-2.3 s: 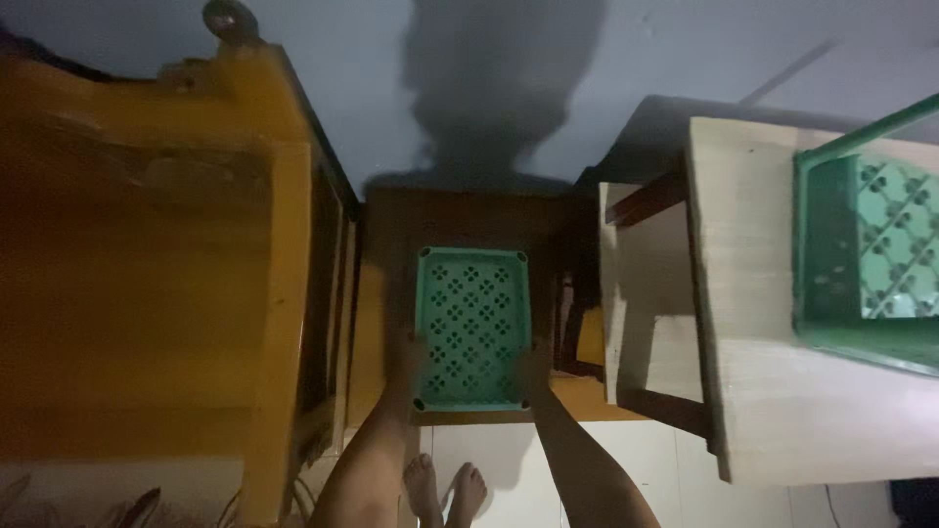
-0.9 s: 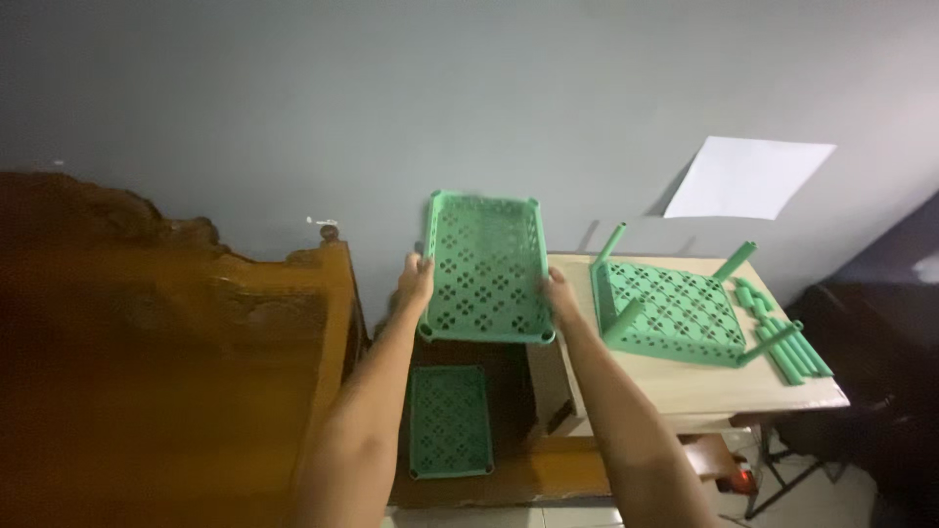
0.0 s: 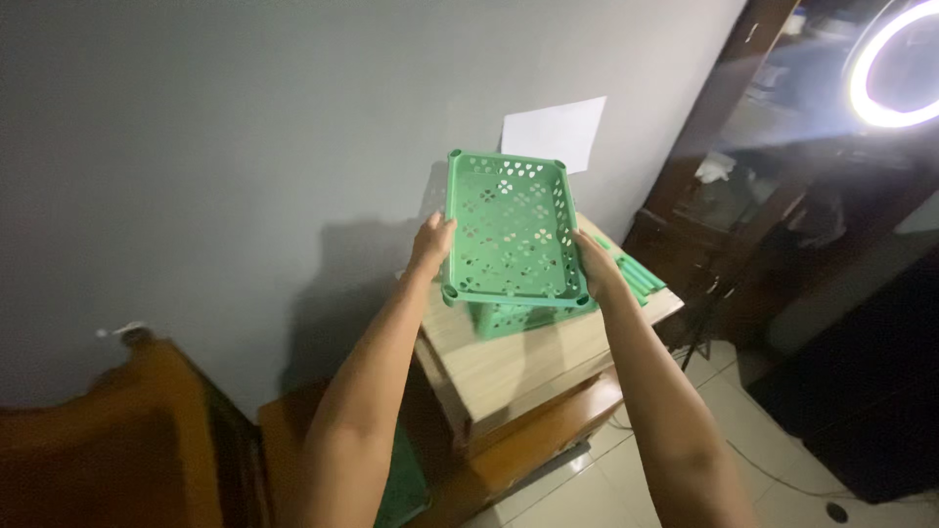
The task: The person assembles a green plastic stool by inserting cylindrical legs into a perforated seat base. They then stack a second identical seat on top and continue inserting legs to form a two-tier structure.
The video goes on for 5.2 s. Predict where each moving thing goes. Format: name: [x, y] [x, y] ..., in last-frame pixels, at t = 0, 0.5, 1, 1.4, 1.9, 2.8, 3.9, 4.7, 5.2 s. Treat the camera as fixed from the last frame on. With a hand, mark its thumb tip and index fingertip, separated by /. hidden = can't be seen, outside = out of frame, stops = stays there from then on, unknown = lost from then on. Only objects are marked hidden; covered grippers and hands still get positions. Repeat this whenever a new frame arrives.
green perforated plastic tray: [514, 232] [578, 169] [561, 178] [569, 141] [537, 181] [519, 220] [513, 235] [499, 254] [506, 249]
green perforated tray with four legs: [525, 311] [525, 311] [526, 274] [560, 278] stops
left hand: [453, 219]/[437, 214] [496, 206]/[486, 210] [475, 260]/[479, 285] [494, 197]/[503, 219] [478, 134]/[506, 152] [453, 214]/[465, 222] [476, 196]/[433, 194] [566, 181]/[556, 173] [618, 233]/[595, 245]
right hand: [573, 232]/[560, 230] [640, 167]/[631, 154] [620, 176]/[610, 166] [618, 150]/[616, 129] [570, 210]/[560, 196] [580, 197]/[565, 216] [568, 204]/[558, 212] [601, 220]/[585, 230] [576, 282]/[580, 288]

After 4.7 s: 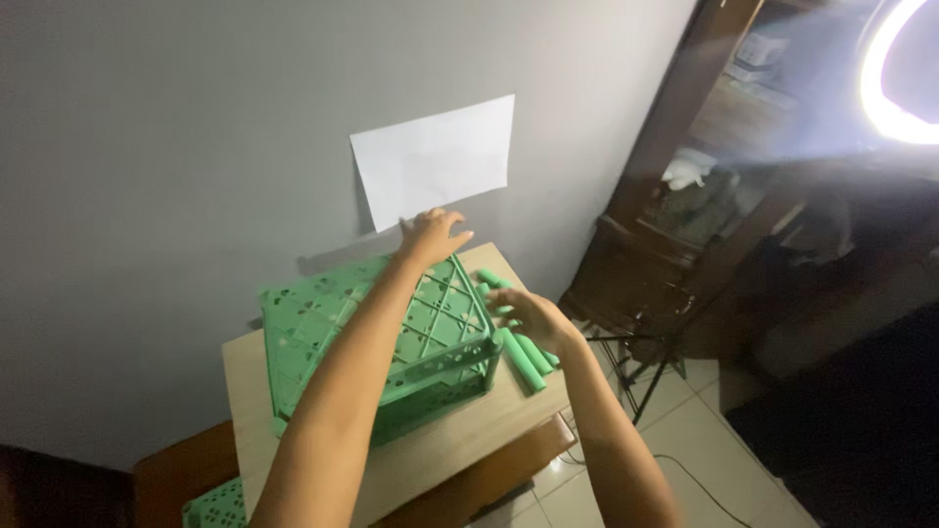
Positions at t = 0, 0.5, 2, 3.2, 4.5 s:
green perforated plastic tray: [379, 331] [377, 332] [386, 331] [400, 305] [375, 321]
green perforated tray with four legs: [418, 403] [418, 403] [418, 403] [386, 406] [348, 418]
left hand: [469, 236]/[460, 222] [521, 316]/[496, 325] [508, 303]/[497, 299] [351, 355]/[291, 339] [338, 354]/[286, 349]
right hand: [504, 293]/[488, 302] [478, 366]/[488, 370] [476, 362]/[480, 350] [330, 406]/[333, 423] [292, 424]/[311, 405]

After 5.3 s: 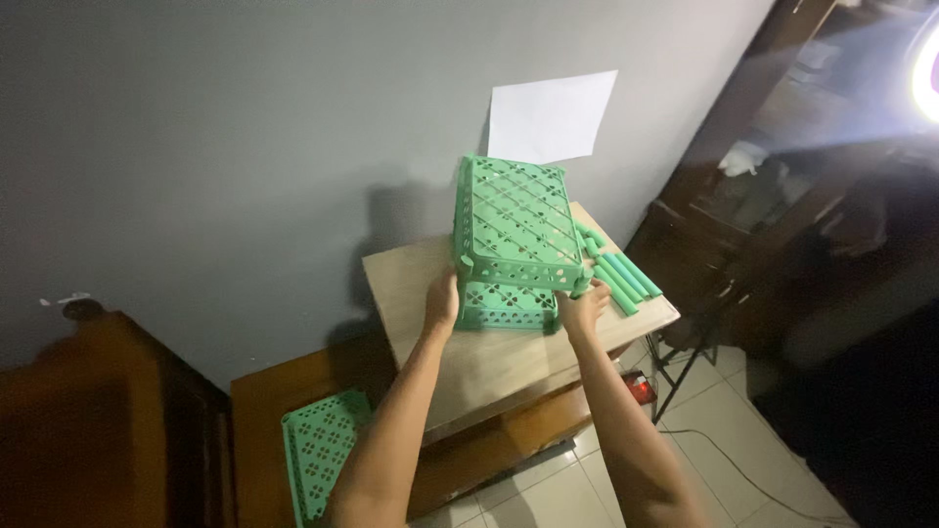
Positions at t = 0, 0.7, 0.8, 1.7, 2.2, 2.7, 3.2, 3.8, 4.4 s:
green perforated plastic tray: [519, 220] [547, 232] [549, 234] [540, 233] [541, 236] [514, 232] stops
green perforated tray with four legs: [508, 298] [542, 304] [543, 306] [535, 306] [535, 294] [501, 301] [496, 299] [514, 296] [514, 296]
left hand: [450, 267]/[458, 276] [510, 268]/[514, 287] [513, 272]/[523, 282] [502, 282]/[511, 287] [511, 289]/[505, 292] [482, 270]/[485, 267] [512, 279]/[509, 282] [441, 237]/[447, 243] [462, 265]/[452, 271]
right hand: [557, 292]/[594, 284] [504, 314]/[502, 304] [508, 314]/[506, 300] [499, 313]/[498, 317] [514, 306]/[510, 309] [551, 306]/[549, 306] [570, 302]/[592, 288] [442, 305]/[447, 291] [443, 297]/[439, 305]

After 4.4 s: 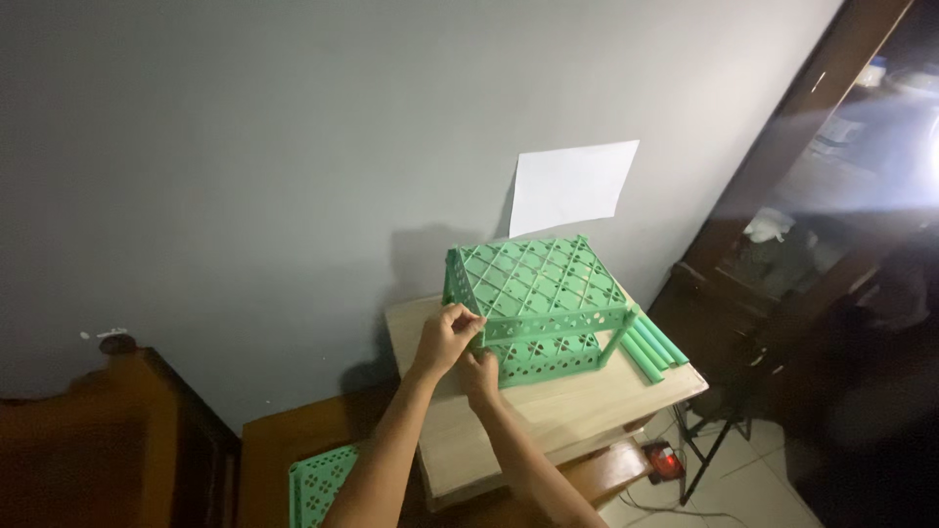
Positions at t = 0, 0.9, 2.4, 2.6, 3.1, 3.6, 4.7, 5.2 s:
green perforated plastic tray: [538, 282] [530, 276] [526, 272] [523, 270] [535, 283] [523, 293] stops
green perforated tray with four legs: [536, 352] [538, 341] [542, 339] [546, 334] [544, 354] [549, 356] [567, 351] [567, 351]
green cylindrical plastic leg: [641, 359] [641, 359] [641, 359] [641, 359] [641, 359] [641, 359] [621, 341] [661, 306]
left hand: [484, 319]/[474, 323] [501, 339]/[484, 333] [553, 305]/[530, 271] [555, 306]/[529, 275] [519, 279]/[500, 258] [506, 277]/[465, 259] [598, 286]/[593, 269] [597, 289]/[595, 273]
right hand: [463, 348]/[458, 357] [471, 348]/[467, 350] [585, 275]/[599, 261] [582, 281]/[596, 266] [611, 281]/[613, 281] [583, 285]/[600, 276] [616, 354]/[623, 347] [649, 294]/[645, 297]

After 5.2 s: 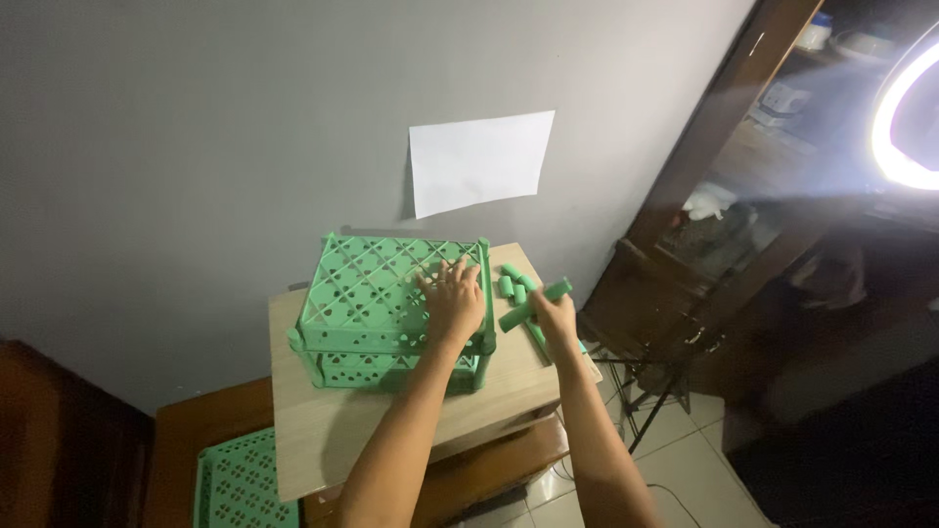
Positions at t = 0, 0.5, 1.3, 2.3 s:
green cylindrical plastic leg: [534, 305] [517, 300] [502, 301] [493, 313]
left hand: [474, 286]/[474, 268] [475, 277]/[480, 271] [466, 260]/[478, 258] [473, 279]/[479, 269]
right hand: [533, 290]/[532, 293] [505, 272]/[512, 284] [490, 293]/[499, 289] [488, 291]/[487, 303]

